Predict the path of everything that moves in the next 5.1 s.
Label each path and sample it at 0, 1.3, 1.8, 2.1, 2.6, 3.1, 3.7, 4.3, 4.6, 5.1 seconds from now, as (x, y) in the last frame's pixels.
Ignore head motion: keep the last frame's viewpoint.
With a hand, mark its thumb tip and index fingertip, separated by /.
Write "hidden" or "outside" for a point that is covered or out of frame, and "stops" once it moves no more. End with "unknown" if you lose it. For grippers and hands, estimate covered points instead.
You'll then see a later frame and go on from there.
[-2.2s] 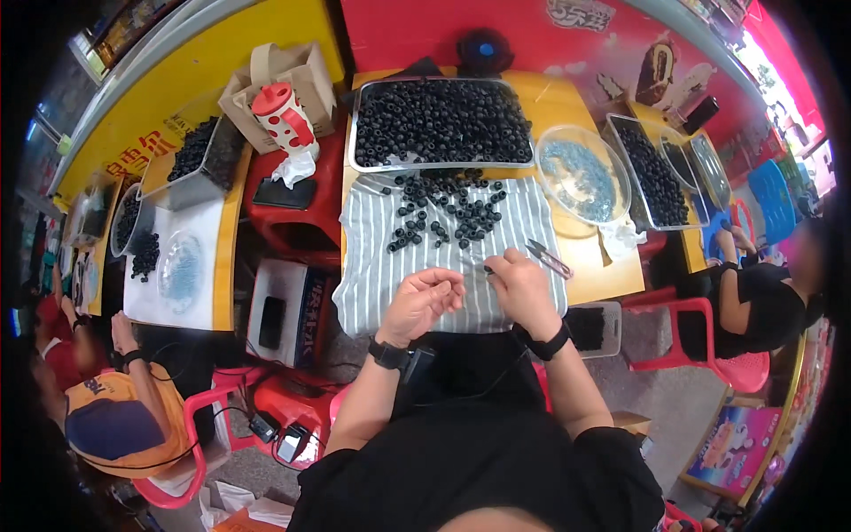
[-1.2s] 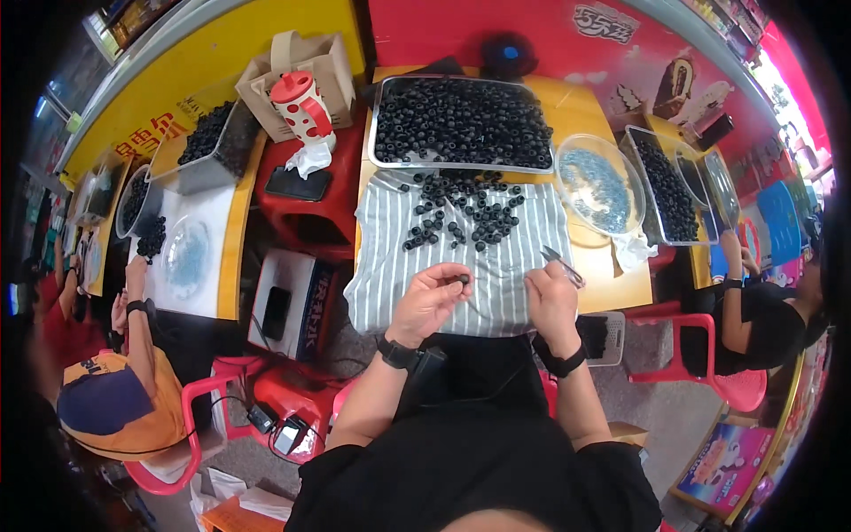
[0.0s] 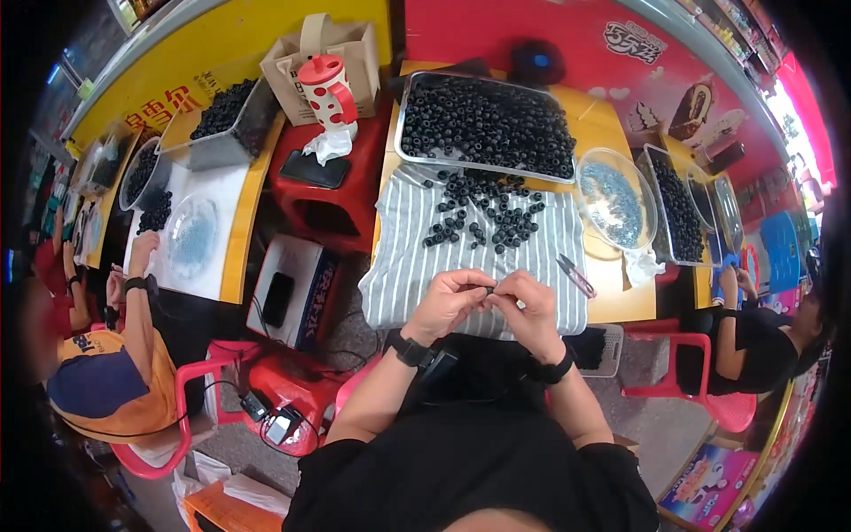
left hand: (483, 291)/(492, 282) (475, 281)/(482, 272) (478, 285)/(485, 273) (481, 293)/(492, 267) (479, 291)/(493, 268) (473, 285)/(488, 267) (470, 283)/(485, 269) (515, 437)/(547, 398) outside (589, 447)/(615, 412)
right hand: (493, 297)/(499, 295) (494, 294)/(495, 288) (492, 295)/(494, 288) (490, 309)/(484, 290) (502, 312)/(504, 295) (647, 341)/(650, 339) (698, 292)/(701, 287) (657, 245)/(662, 230) (545, 280)/(545, 262) (485, 261)/(483, 248)

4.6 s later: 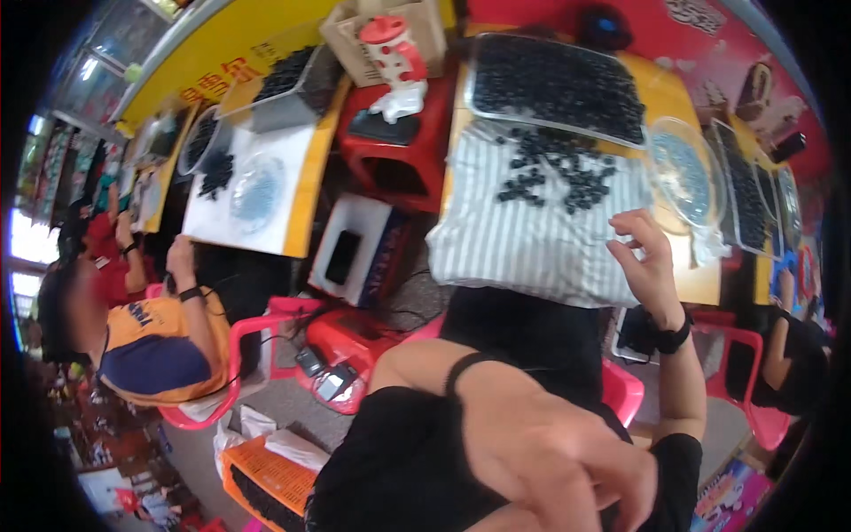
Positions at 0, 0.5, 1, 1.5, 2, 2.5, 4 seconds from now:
small black plastic wheel: hidden hidden hidden (537, 221) (537, 237) (538, 239) (549, 243)
left hand: (549, 529)/outside (646, 421)/(680, 380) (557, 330)/(542, 325) (487, 234)/(502, 239) (493, 242)/(495, 245) (534, 249)/(534, 234) (542, 243)/(551, 233)
right hand: (613, 244)/(614, 226) (554, 222)/(552, 208) (544, 211)/(544, 200) (541, 230)/(543, 220) (544, 219)/(546, 212) (578, 256)/(579, 249) (564, 252)/(566, 249)

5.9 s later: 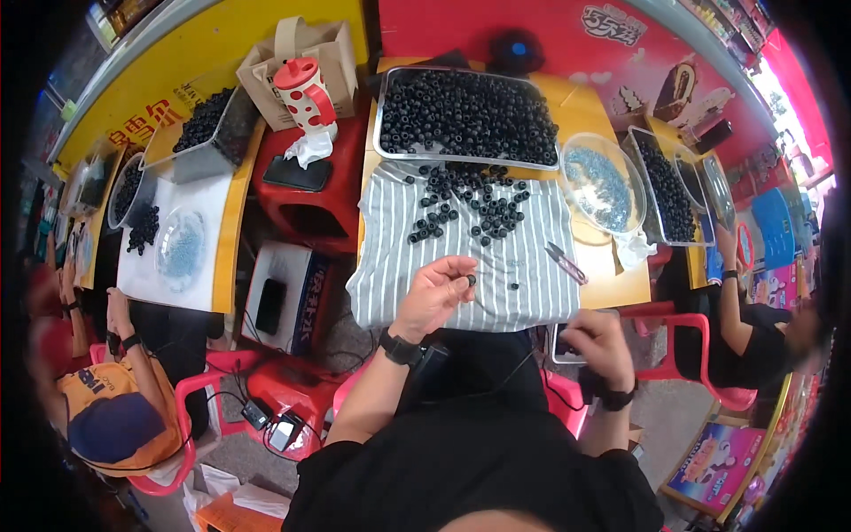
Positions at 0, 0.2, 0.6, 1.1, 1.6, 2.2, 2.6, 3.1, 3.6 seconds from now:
small black plastic wheel: (471, 279) (466, 279) (458, 264) (461, 265) (458, 272) (468, 277) (481, 284) (481, 286) (481, 293)
left hand: (463, 282)/(472, 263) (459, 279)/(468, 262) (451, 266)/(463, 255) (454, 266)/(464, 256) (450, 271)/(462, 262) (460, 277)/(471, 267) (472, 285)/(481, 274) stops
right hand: (560, 338)/(566, 337) (590, 330)/(593, 328) (526, 286)/(522, 282) (520, 263)/(521, 260) (531, 273)/(532, 269) (503, 294)/(508, 290) (489, 295)/(492, 290) (488, 292)/(493, 293) (482, 302)/(478, 281)

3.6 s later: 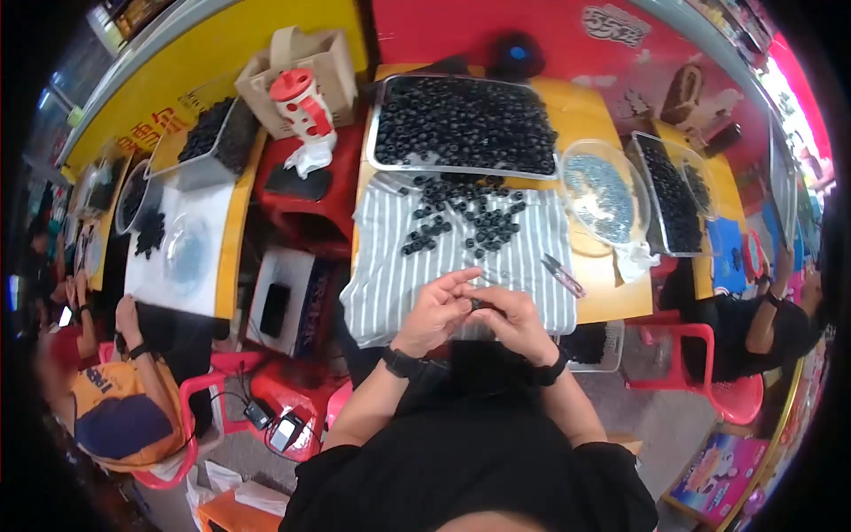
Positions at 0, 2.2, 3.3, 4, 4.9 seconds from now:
small black plastic wheel: hidden (474, 233) (469, 293) hidden hidden
left hand: (471, 298)/(480, 270) (453, 287)/(464, 281) (464, 293)/(473, 282) (458, 127)/(452, 111) (387, 131)/(380, 139)
right hand: (474, 314)/(470, 294) (475, 265)/(477, 256) (522, 321)/(528, 316) (588, 157)/(590, 146) (522, 182)/(519, 177)

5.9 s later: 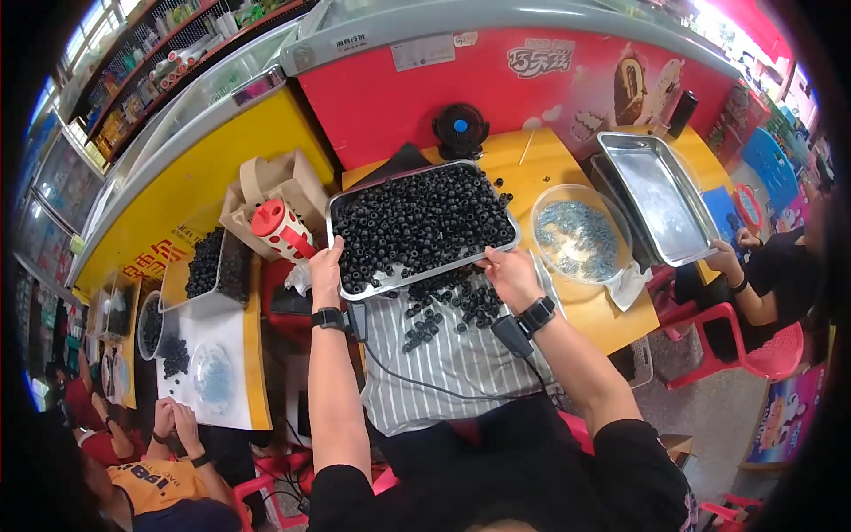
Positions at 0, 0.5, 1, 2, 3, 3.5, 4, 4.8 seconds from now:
metal tray full of black plastic parts: (423, 226) (422, 226) (567, 186) (614, 185) (616, 188) (616, 192) (607, 199) (609, 201)
left hand: (338, 236)/(341, 258) (325, 236)/(335, 252) (448, 153)/(457, 175) (541, 154)/(539, 156) (546, 167)/(544, 164) (543, 173)/(542, 169) (530, 183)/(529, 182) (526, 196)/(526, 193)
right hand: (486, 250)/(488, 244) (500, 247)/(503, 241) (630, 221)/(629, 218) (661, 238)/(657, 235) (628, 200)/(614, 180) (647, 190)/(636, 174) (632, 227)/(620, 207) (648, 187)/(641, 174)

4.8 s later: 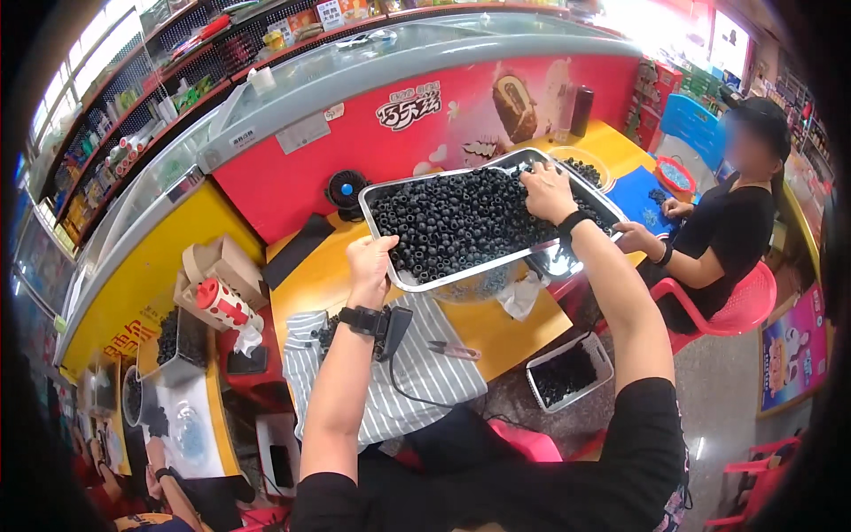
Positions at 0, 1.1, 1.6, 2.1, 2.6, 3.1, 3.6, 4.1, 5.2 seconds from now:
metal tray full of black plastic parts: (456, 225) (454, 231) (372, 264) (327, 283) (324, 268) (332, 270) stops
left hand: (396, 238)/(397, 236) (395, 250)/(396, 248) (306, 289)/(310, 292) (266, 309)/(273, 310) (248, 293)/(265, 293) (281, 301)/(283, 299) (270, 333)/(265, 314) (288, 379)/(293, 368) (325, 391)/(330, 382)
right hand: (533, 195)/(525, 185) (536, 183)/(537, 195) (449, 215)/(450, 222) (401, 252)/(391, 248) (393, 241)/(388, 236) (409, 257)/(409, 253) (433, 197)/(430, 192) (417, 215)/(415, 217) (384, 293)/(382, 290)

